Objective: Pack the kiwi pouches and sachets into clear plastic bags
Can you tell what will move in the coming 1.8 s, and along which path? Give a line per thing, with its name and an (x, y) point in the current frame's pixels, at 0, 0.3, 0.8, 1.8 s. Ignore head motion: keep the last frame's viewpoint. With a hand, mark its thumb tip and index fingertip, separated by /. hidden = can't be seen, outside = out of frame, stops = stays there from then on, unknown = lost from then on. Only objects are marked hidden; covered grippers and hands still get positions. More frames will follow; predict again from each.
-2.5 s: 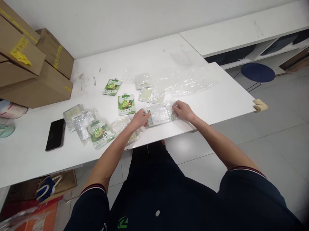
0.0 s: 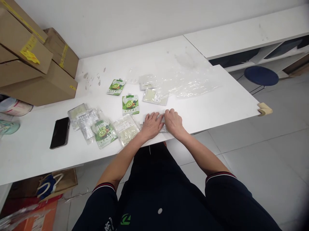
empty clear plastic bag: (187, 85) (187, 85) (187, 88) (181, 92)
left hand: (163, 124)/(163, 116) (162, 124)/(163, 116) (162, 116)/(161, 112) (166, 105)/(170, 99)
right hand: (167, 114)/(167, 115) (168, 110)/(170, 110) (173, 88)/(167, 91) (168, 106)/(174, 99)

